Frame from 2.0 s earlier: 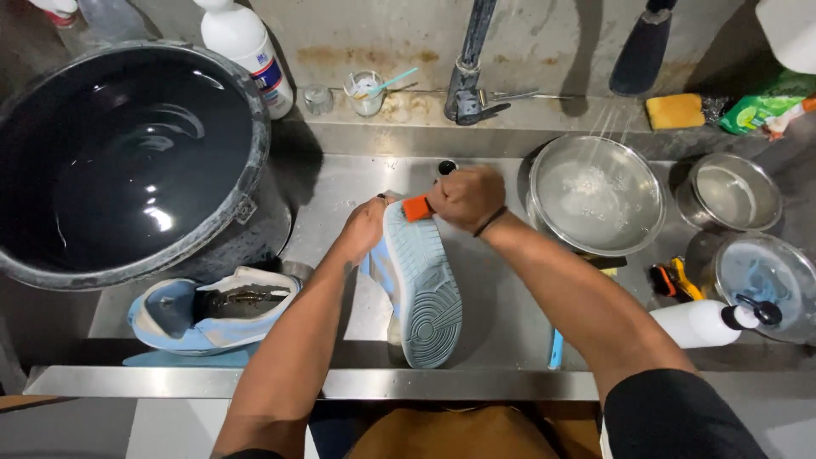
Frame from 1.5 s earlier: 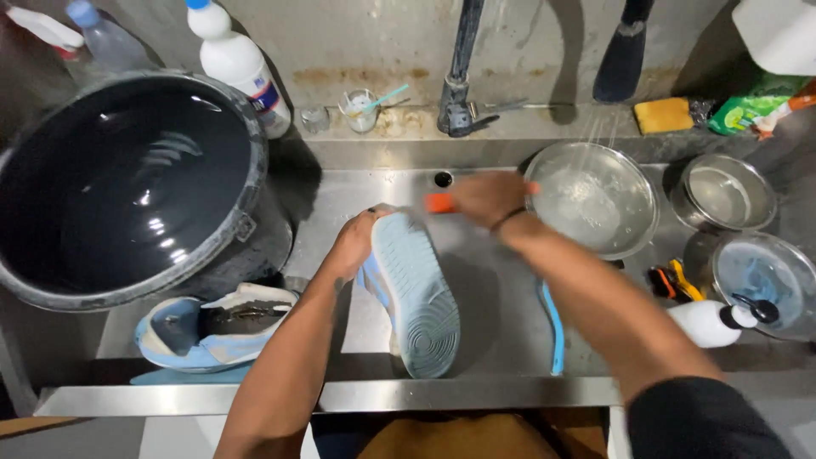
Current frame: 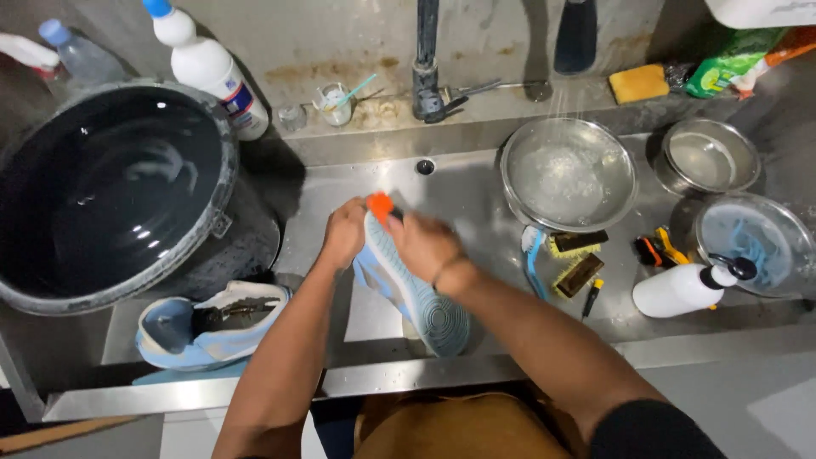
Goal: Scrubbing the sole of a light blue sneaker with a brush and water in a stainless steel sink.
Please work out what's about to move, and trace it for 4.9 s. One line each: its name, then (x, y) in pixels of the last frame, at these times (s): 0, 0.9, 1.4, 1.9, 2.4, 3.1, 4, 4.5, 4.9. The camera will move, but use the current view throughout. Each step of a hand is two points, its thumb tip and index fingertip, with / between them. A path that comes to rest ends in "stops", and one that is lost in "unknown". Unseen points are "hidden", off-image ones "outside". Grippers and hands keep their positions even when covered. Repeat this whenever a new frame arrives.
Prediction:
light blue sneaker: (411, 283) (419, 275) (414, 279) (415, 279) (419, 279) (430, 272) (436, 279) (437, 282) (431, 281)
orange and black scrub brush: (398, 219) (442, 258) (426, 248) (420, 240) (580, 185) (438, 242) (443, 219) (424, 214) (579, 192)
left hand: (357, 205)/(371, 219) (382, 199)/(388, 214) (371, 205)/(374, 224) (368, 204)/(376, 222) (372, 200)/(395, 208) (398, 188)/(402, 212) (397, 195)/(405, 217) (399, 186)/(414, 208) (385, 206)/(409, 212)
right hand: (385, 226)/(413, 240) (433, 259)/(457, 269) (418, 252)/(444, 260) (413, 254)/(441, 261) (558, 173)/(575, 183) (436, 235)/(443, 250) (437, 198)/(446, 217) (427, 184)/(444, 199) (555, 179)/(580, 194)

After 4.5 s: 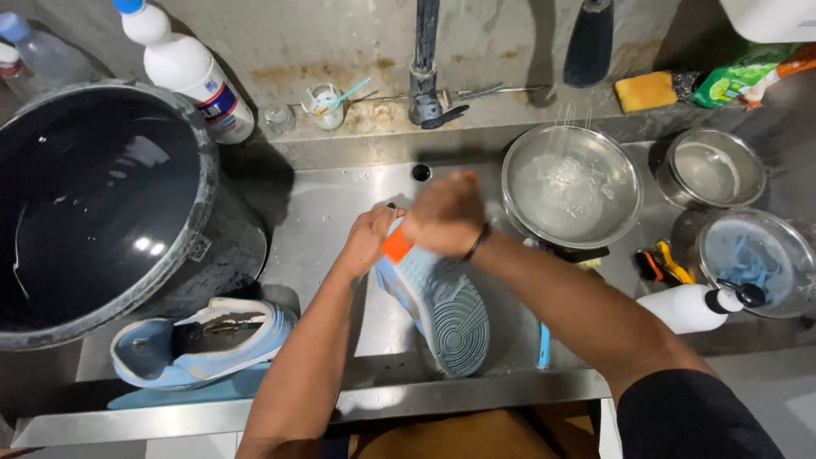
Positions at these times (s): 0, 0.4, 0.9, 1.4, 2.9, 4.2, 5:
light blue sneaker: (432, 296) (426, 299) (434, 295) (436, 292) (416, 266) (412, 262) (406, 256)
orange and black scrub brush: (418, 223) (578, 200) (431, 221) (442, 249) (556, 179) (439, 254) (540, 228)
left hand: (392, 196)/(407, 217) (377, 220)/(403, 225) (379, 216)/(401, 231) (386, 226)/(403, 241) (339, 239)/(363, 226) (340, 240)/(369, 229) (324, 235)/(349, 222)
right hand: (421, 191)/(439, 208) (554, 186)/(579, 201) (427, 236)/(448, 248) (432, 252)/(456, 270) (542, 183)/(551, 187) (425, 267)/(447, 257) (529, 231)/(546, 236)

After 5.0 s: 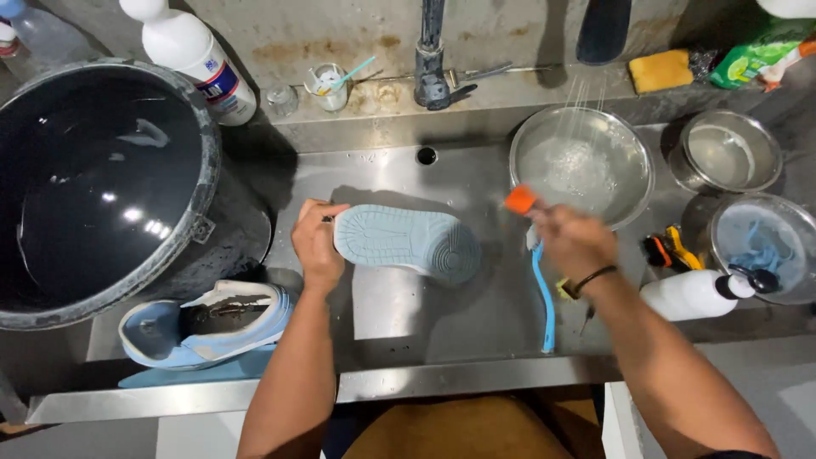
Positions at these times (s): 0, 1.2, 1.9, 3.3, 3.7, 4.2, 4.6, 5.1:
light blue sneaker: (405, 242) (407, 232) (398, 225) (387, 251) (428, 274) (418, 261) (414, 265) (436, 270)
orange and black scrub brush: (542, 214) (498, 233) (497, 247) (512, 270) (541, 283) stops
white pump bottle: (694, 295) (694, 295) (694, 295) (694, 295) (694, 295) (688, 287) (638, 245) (642, 249)
left hand: (323, 221)/(347, 208) (333, 208)/(351, 202) (338, 217)/(355, 205) (344, 257)/(343, 201) (377, 247)/(390, 207) (354, 236)/(372, 226) (371, 239)/(376, 207) (404, 220)/(392, 207)
right hand: (531, 217)/(548, 223) (500, 238)/(510, 251) (496, 250)/(503, 263) (510, 277)/(521, 283) (641, 287)/(644, 301) (687, 295)/(732, 262) (662, 261)/(664, 239) (694, 283)/(696, 288)

